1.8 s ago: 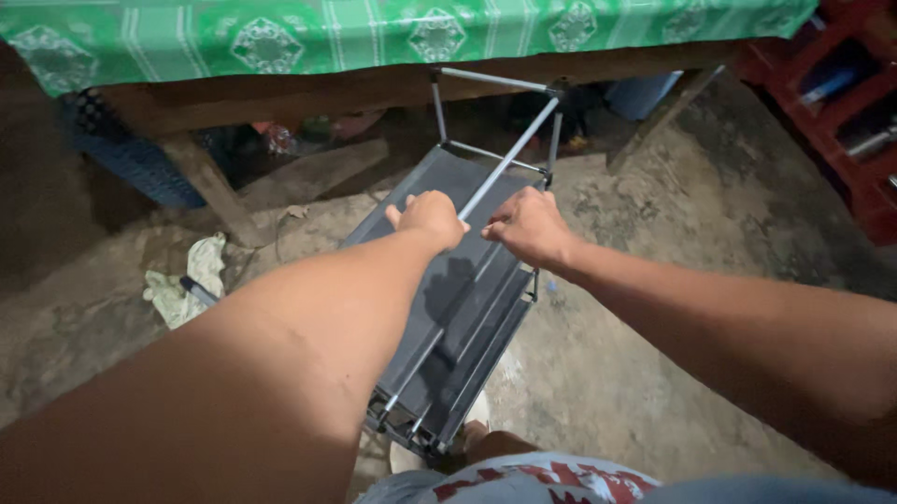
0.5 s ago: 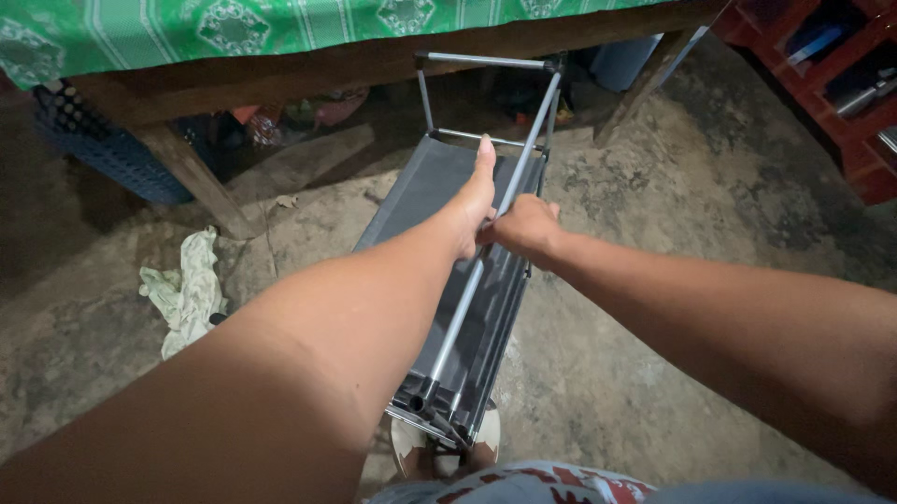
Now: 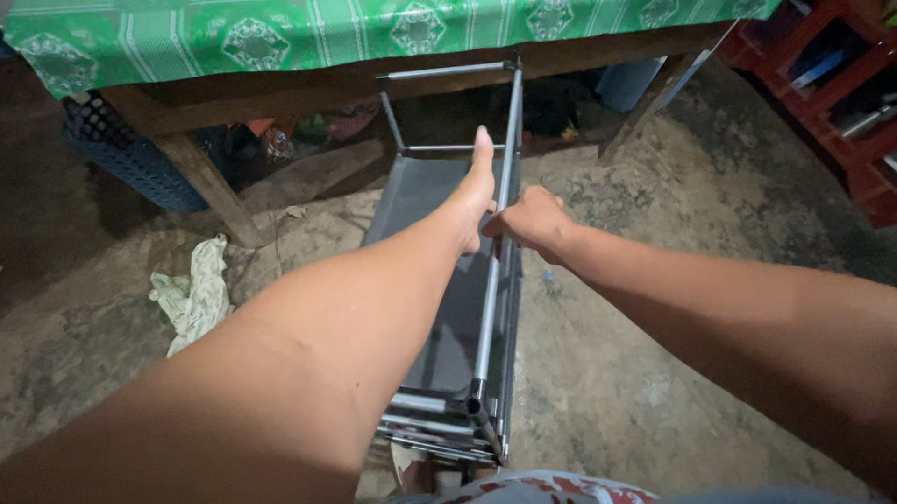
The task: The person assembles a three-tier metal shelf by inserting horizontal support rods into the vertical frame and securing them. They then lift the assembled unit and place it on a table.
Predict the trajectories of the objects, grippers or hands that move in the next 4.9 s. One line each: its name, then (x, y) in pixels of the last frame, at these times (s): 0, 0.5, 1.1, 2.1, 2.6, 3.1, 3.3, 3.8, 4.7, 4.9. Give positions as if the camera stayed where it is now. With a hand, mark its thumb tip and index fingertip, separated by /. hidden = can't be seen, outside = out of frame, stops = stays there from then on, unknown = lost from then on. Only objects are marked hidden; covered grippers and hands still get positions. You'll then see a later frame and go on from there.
metal rack with gray fabric shelves: (455, 287) (452, 284) (453, 278) (439, 232) (439, 213) (451, 226) (452, 241) (454, 248) (450, 225) (447, 219)
left hand: (482, 130)/(495, 183) (467, 118)/(484, 158) (452, 125)/(470, 166) (516, 176)/(534, 261) (521, 145)/(554, 228) (582, 198)/(562, 241) (611, 287)/(573, 296) (633, 324)/(618, 322) (614, 264)/(610, 271) (621, 247)/(607, 249)
right hand: (488, 230)/(504, 227) (488, 222)/(505, 215) (480, 254)/(490, 240) (529, 239)/(540, 235) (558, 272)/(575, 258) (596, 249)/(601, 236) (587, 236)/(604, 234) (584, 226)/(594, 219) (635, 236)/(654, 206) (630, 240)/(648, 234)

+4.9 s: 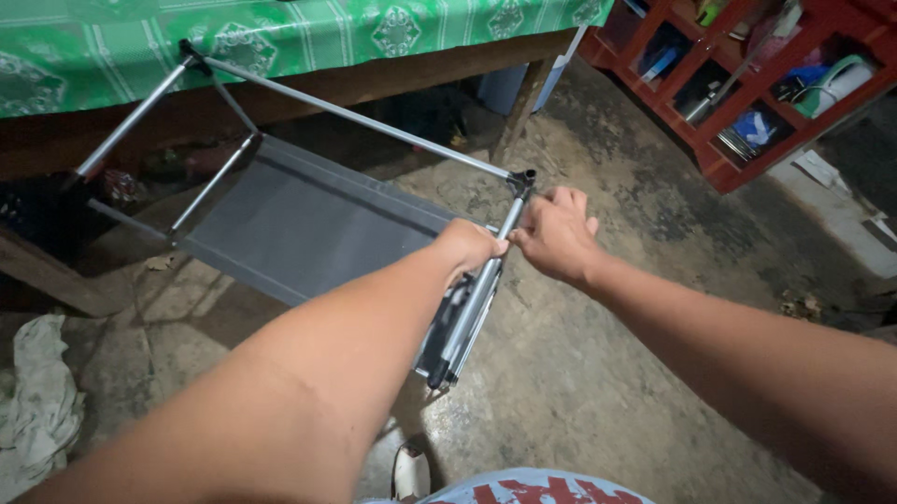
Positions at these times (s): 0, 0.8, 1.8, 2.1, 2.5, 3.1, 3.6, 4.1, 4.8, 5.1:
metal rack with gray fabric shelves: (336, 241) (334, 229) (353, 261) (358, 256) (362, 254) (367, 260) (373, 241) (378, 219) (413, 290) (409, 296)
left hand: (509, 246)/(499, 249) (509, 217)/(502, 231) (480, 343)/(501, 313) (510, 316)/(503, 311) (511, 294)/(505, 292) (525, 273)/(516, 269) (535, 251)/(526, 244) (539, 240)/(531, 239) (544, 223)/(538, 221) (539, 213)/(524, 208)
right hand: (513, 239)/(527, 231) (468, 288)/(479, 283) (504, 235)/(508, 239) (508, 219)/(505, 220) (531, 272)/(513, 253) (509, 313)/(499, 288) (514, 310)/(506, 287) (510, 317)/(516, 317) (512, 309)/(504, 305) (522, 296)/(515, 290)

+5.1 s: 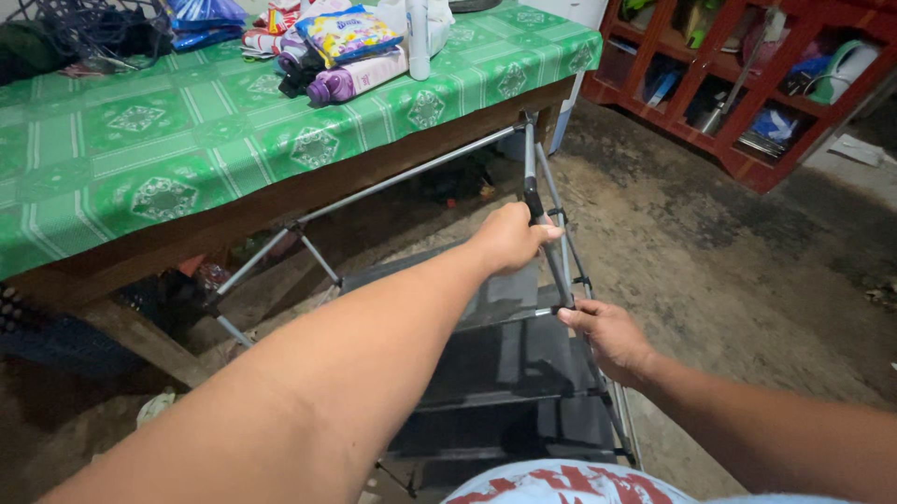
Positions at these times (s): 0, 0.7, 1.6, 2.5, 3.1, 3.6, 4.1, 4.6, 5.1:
metal rack with gray fabric shelves: (460, 329) (465, 328) (456, 329) (445, 338) (441, 336) (440, 330) (432, 311) (412, 295) (406, 275)
left hand: (557, 235)/(545, 234) (553, 255)/(540, 210) (454, 312)/(460, 279) (455, 277)/(457, 264) (459, 259)/(462, 246) (460, 254)/(460, 248) (455, 236)/(453, 230) (433, 213)/(430, 206) (379, 217)/(378, 178)
right hand: (562, 314)/(556, 311) (575, 281)/(575, 289) (615, 256)/(605, 264) (610, 277)/(612, 281) (628, 261)/(617, 277) (632, 247)/(626, 266) (637, 236)/(633, 258) (621, 205)/(618, 229) (626, 187)/(622, 210)

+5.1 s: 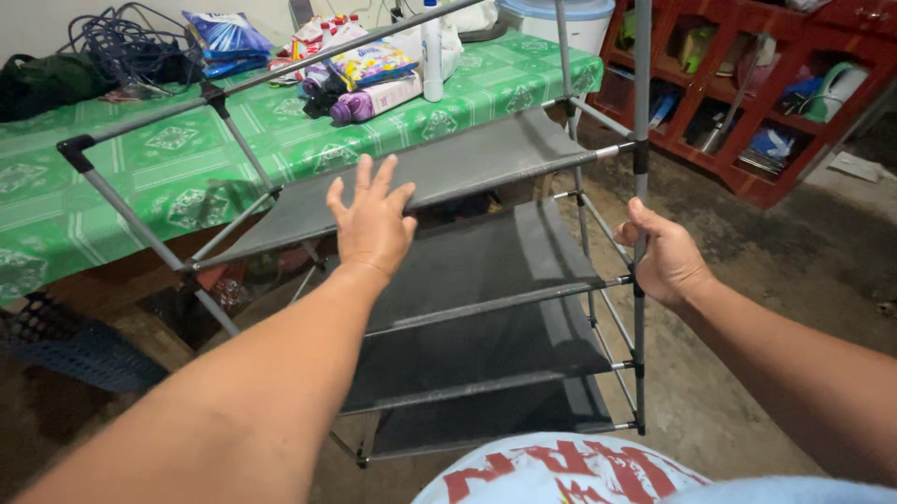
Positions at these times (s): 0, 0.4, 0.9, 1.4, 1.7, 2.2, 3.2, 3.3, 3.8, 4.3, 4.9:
metal rack with gray fabric shelves: (435, 280) (427, 282) (414, 289) (414, 291) (407, 277) (406, 262) (377, 228) (375, 228) (361, 224) (345, 220) (299, 190)
left hand: (411, 226)/(411, 191) (413, 212)/(420, 184) (414, 190)/(416, 168) (409, 188)/(410, 168) (393, 180)/(396, 162) (423, 215)/(412, 152) (330, 274)/(332, 254) (330, 274)/(330, 254) (325, 252)/(323, 233) (311, 244)/(312, 225) (271, 215)/(270, 198)
right hand: (637, 199)/(633, 221) (637, 194)/(638, 219) (617, 224)/(614, 232) (620, 223)/(606, 242) (615, 206)/(613, 235) (600, 179)/(604, 207) (584, 144)/(589, 179) (583, 141)/(588, 175) (560, 151)/(565, 149) (547, 169)/(557, 153) (513, 132)/(518, 117)

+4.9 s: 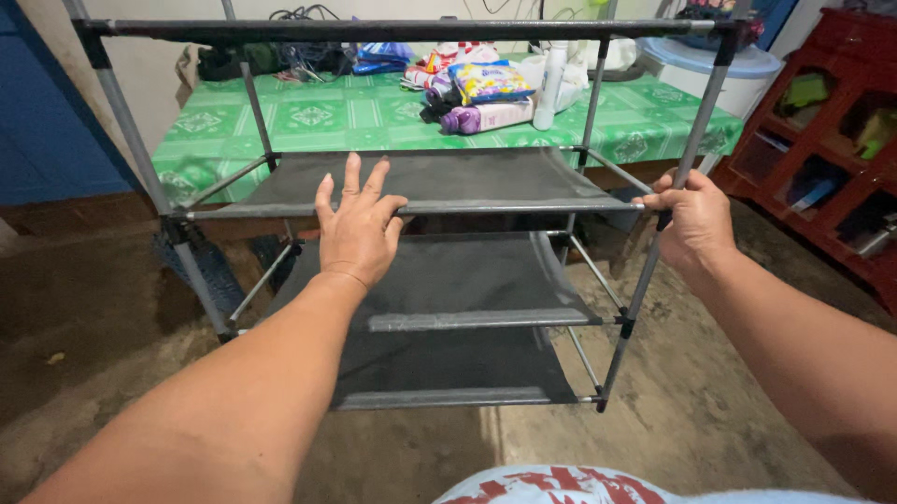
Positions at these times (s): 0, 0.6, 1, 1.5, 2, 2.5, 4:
metal rack with gray fabric shelves: (428, 207) (383, 181) (367, 165) (359, 132) (357, 102) (351, 72) outside
left hand: (398, 224)/(401, 209) (358, 193)/(360, 178) (339, 177)/(342, 165) (330, 147)/(335, 135) (326, 112)/(329, 101) (325, 79)/(326, 67) outside
right hand: (653, 197)/(663, 183) (600, 170)/(612, 157) (582, 159)/(593, 144) (579, 124)/(587, 105) (574, 90)/(583, 72) (571, 53)/(579, 33) outside

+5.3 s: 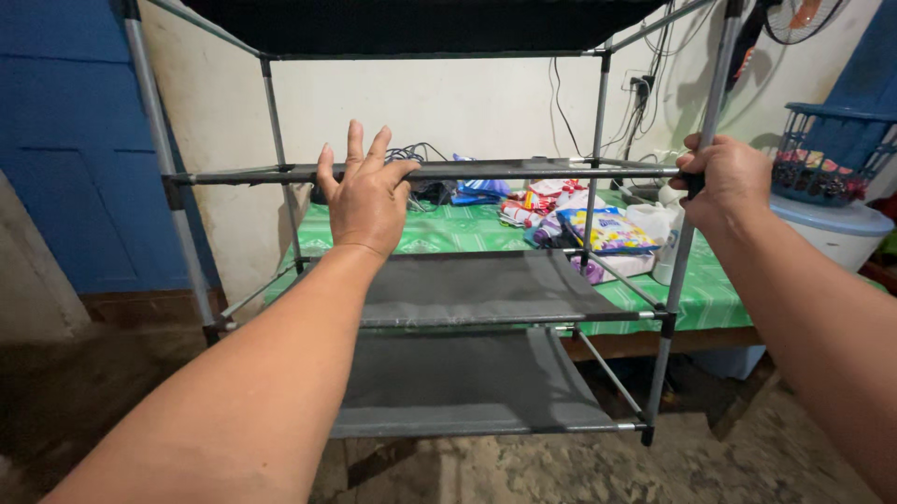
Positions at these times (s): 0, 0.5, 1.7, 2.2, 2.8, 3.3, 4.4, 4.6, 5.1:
metal rack with gray fabric shelves: (435, 179) (429, 154) (434, 111) (434, 110) (429, 103) (431, 100) (416, 98) stops
left hand: (409, 189)/(417, 173) (405, 160)/(411, 145) (413, 117)/(419, 107) (410, 112)/(418, 101) (406, 110)/(412, 95) (409, 101)/(412, 85) (402, 96)/(399, 89) stops
right hand: (688, 163)/(687, 139) (662, 138)/(660, 116) (644, 106)/(642, 86) (634, 107)/(632, 89) (616, 98)/(612, 86) (600, 82)/(597, 81) (569, 83)/(568, 83) stops

